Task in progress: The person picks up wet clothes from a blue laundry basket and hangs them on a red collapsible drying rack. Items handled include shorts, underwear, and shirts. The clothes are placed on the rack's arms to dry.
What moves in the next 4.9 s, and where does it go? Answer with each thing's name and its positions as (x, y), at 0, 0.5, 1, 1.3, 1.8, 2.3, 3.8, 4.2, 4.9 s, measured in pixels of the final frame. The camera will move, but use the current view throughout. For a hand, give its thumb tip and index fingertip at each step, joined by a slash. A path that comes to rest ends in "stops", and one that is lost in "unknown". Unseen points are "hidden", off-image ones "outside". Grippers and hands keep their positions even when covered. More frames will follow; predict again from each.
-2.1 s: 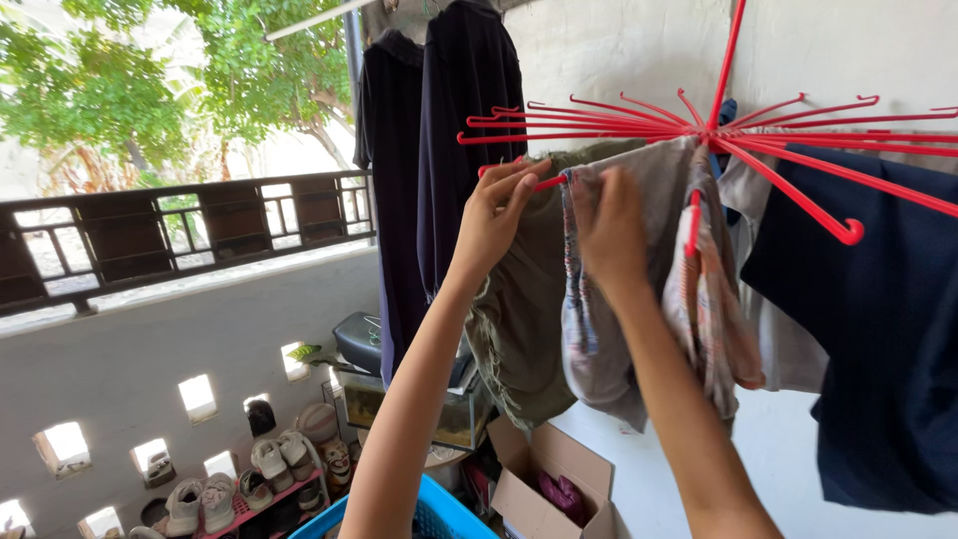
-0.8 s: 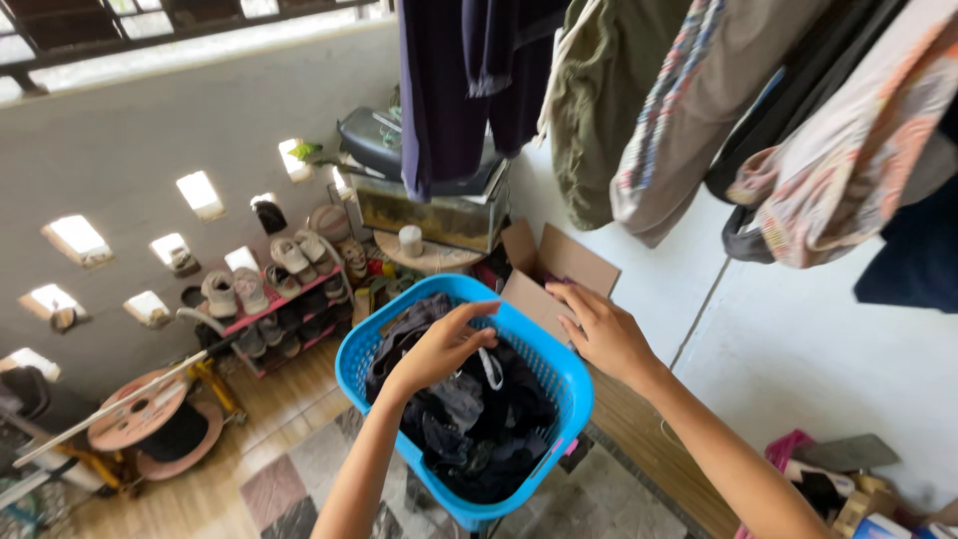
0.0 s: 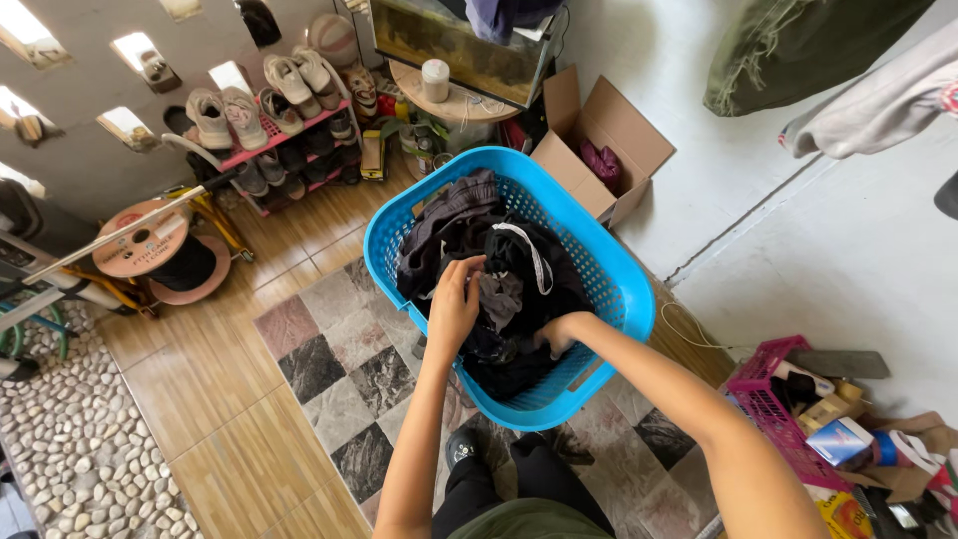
dark gray T-shirt: (527, 359) (518, 372) (525, 354) (554, 345) (585, 309) (633, 334) outside (730, 535) outside
left hand: (478, 273)/(481, 258) (476, 272)/(481, 260) (485, 277)/(489, 267) (500, 285)/(500, 276) (513, 294)/(529, 300) (533, 297)/(543, 305) (730, 506)/(733, 464) outside/(828, 534) (744, 497)/(764, 462)
right hand: (555, 366)/(533, 346) (537, 394)/(532, 379) (546, 330)/(552, 334) (590, 307)/(578, 309) (631, 302)/(608, 269) (769, 321)/(748, 319) outside outside/(799, 523) outside/(739, 506)

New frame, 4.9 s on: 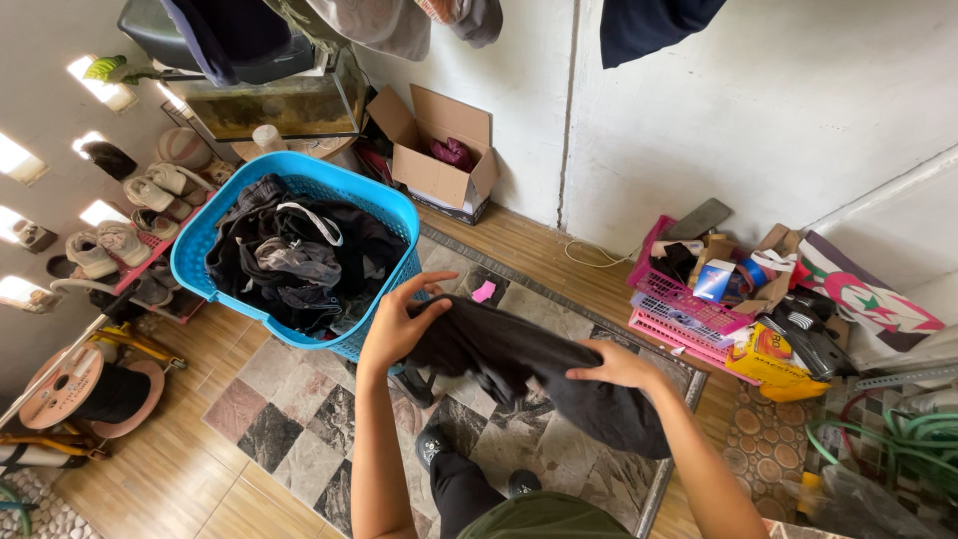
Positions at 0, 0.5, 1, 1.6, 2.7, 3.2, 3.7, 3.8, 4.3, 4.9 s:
dark gray T-shirt: (527, 367) (570, 349) (545, 335) (557, 339) (565, 366) (546, 366) (557, 338) (574, 342) (560, 355) (565, 359)
left hand: (451, 306)/(455, 274) (574, 372)/(548, 336) (491, 327)/(488, 330) (454, 317)/(462, 322) (611, 391)/(615, 391) (477, 304)/(477, 316) (470, 326)/(460, 322) (503, 326)/(503, 321) (489, 314)/(488, 317) (544, 356)/(541, 343)
right hand: (569, 379)/(564, 348) (566, 330)/(561, 300) (618, 309)/(622, 296) (670, 289)/(685, 273) (532, 365)/(528, 354) (559, 381)/(551, 350) (614, 314)/(613, 294) (592, 320)/(584, 298) (631, 301)/(636, 271) (589, 309)/(583, 293)

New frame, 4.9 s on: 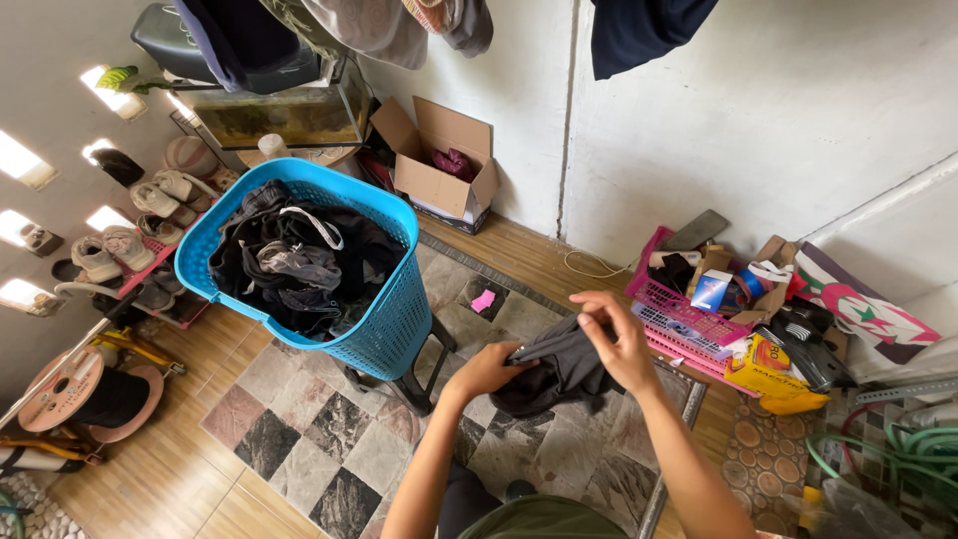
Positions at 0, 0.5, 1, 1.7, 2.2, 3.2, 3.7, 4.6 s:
dark gray T-shirt: (557, 368) (514, 371) (524, 363) (550, 338) (558, 330) (528, 352) (571, 324) (508, 340)
left hand: (537, 365)/(534, 353) (534, 336)/(518, 334) (471, 316)/(474, 312) (536, 355)/(543, 351) (474, 344)/(470, 344) (495, 313)/(496, 297) (459, 331)/(451, 322) (580, 239)/(553, 254)
right hand: (580, 319)/(575, 303) (543, 349)/(541, 347) (563, 392)/(555, 375) (579, 315)/(579, 327) (656, 276)/(662, 279) (544, 369)/(536, 359) (654, 272)/(642, 260) (544, 243)/(536, 249)

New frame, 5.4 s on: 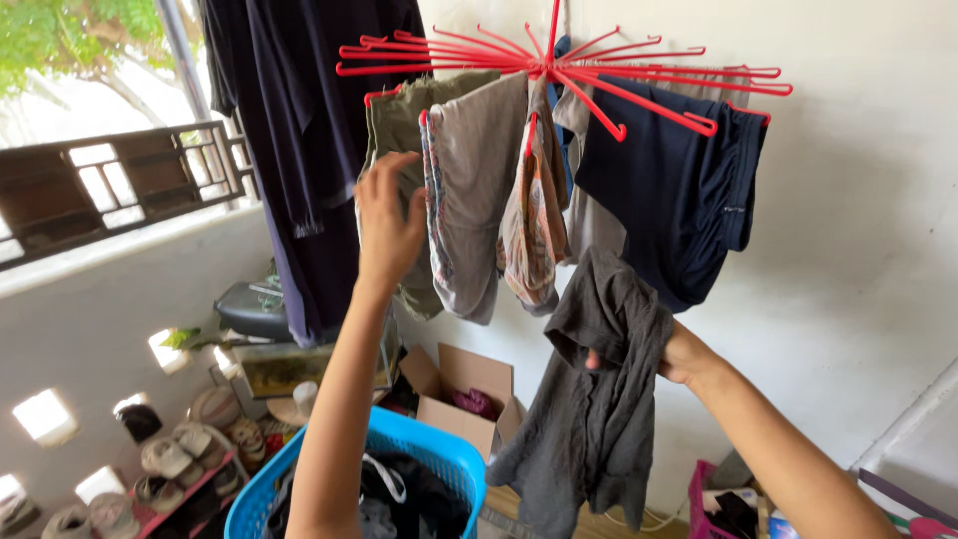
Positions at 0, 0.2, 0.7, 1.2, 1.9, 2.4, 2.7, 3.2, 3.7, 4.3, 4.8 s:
dark gray T-shirt: (591, 392) (589, 355) (639, 293) (746, 251) (864, 269) (874, 253) outside outside (814, 189) (796, 196) (639, 181)
red collapsible drying rack: (546, 69) (546, 69) (540, 61) (619, 51) (659, 45) (654, 39) (644, 45) (604, 38) (575, 26) (577, 27) (569, 31)
left hand: (424, 197)/(412, 158) (387, 146)/(350, 104) (442, 106)/(440, 85) (650, 104)/(649, 84) (550, 64)/(497, 58) (643, 59)/(666, 12) (716, 90)/(762, 44) (763, 67)/(776, 44) (764, 27)/(776, 35) (728, 0)/(718, 23) (606, 49)/(592, 52)
right hand: (627, 306)/(598, 315) (636, 259)/(611, 264) (660, 155)/(599, 176) (744, 113)/(726, 98) (864, 95)/(857, 98) (885, 137)/(865, 140) (953, 139)/(916, 145) outside/(957, 38) (862, 0)/outside (838, 35)/(822, 35) (794, 56)/(772, 56)

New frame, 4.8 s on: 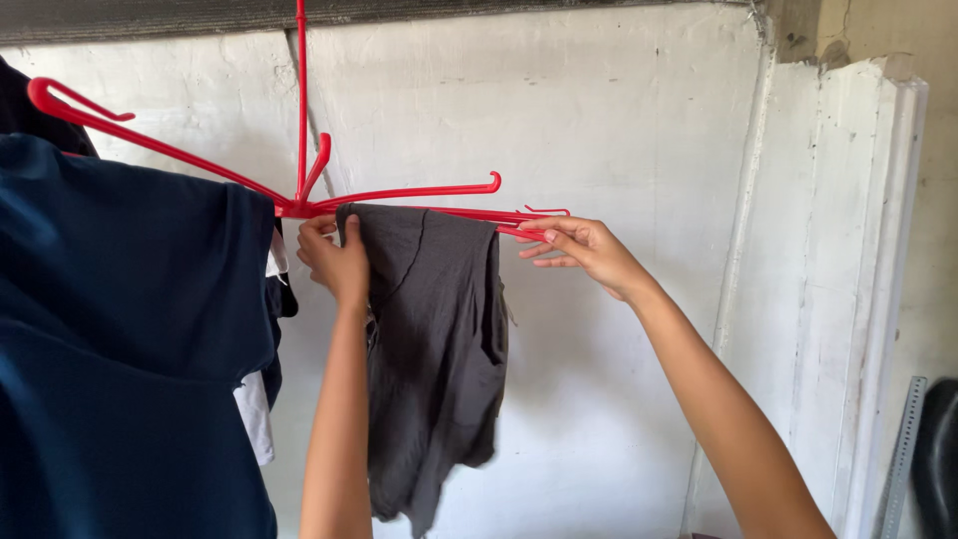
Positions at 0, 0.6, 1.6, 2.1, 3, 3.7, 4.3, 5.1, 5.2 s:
dark gray T-shirt: (431, 352) (469, 379) (463, 374) (493, 372) (509, 377) (483, 380) (465, 345) (471, 359) (472, 362)
red collapsible drying rack: (299, 208) (309, 207) (326, 213) (329, 215) stops
left hand: (351, 218)/(336, 221) (416, 225)/(401, 209) (406, 223)/(390, 207) (412, 226)/(396, 215) (418, 229)/(401, 209) (416, 226)/(403, 207) (413, 225)/(401, 204) (406, 225)/(392, 206) (405, 235)/(399, 205)
right hand: (545, 229)/(523, 226) (540, 237)/(520, 235) (510, 332)/(511, 316) (559, 315)/(574, 323) (513, 256)/(518, 248) (506, 242)/(512, 232) (521, 230)/(547, 191) (589, 268)/(585, 299) (591, 265)/(589, 294)

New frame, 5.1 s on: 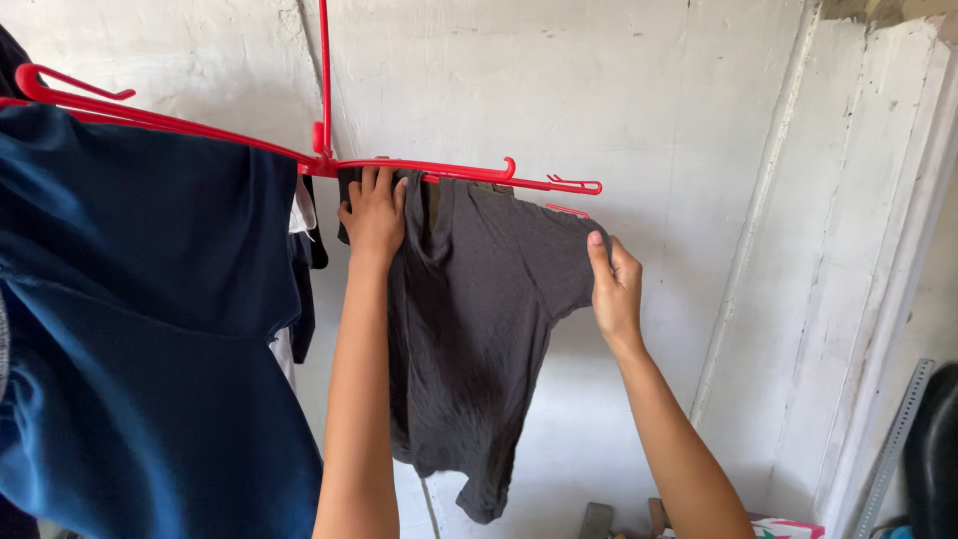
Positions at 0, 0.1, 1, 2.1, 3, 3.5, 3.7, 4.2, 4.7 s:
dark gray T-shirt: (467, 322) (468, 325) (436, 316) (488, 372) stops
red collapsible drying rack: (326, 166) (329, 169) (310, 183) hidden hidden hidden hidden hidden hidden
left hand: (404, 182)/(390, 161) (403, 192)/(398, 160) (379, 420)/(379, 423) outside outside outside outside outside outside
right hand: (595, 234)/(589, 267) (598, 232)/(593, 262) (577, 385)/(583, 388) outside outside outside outside outside outside

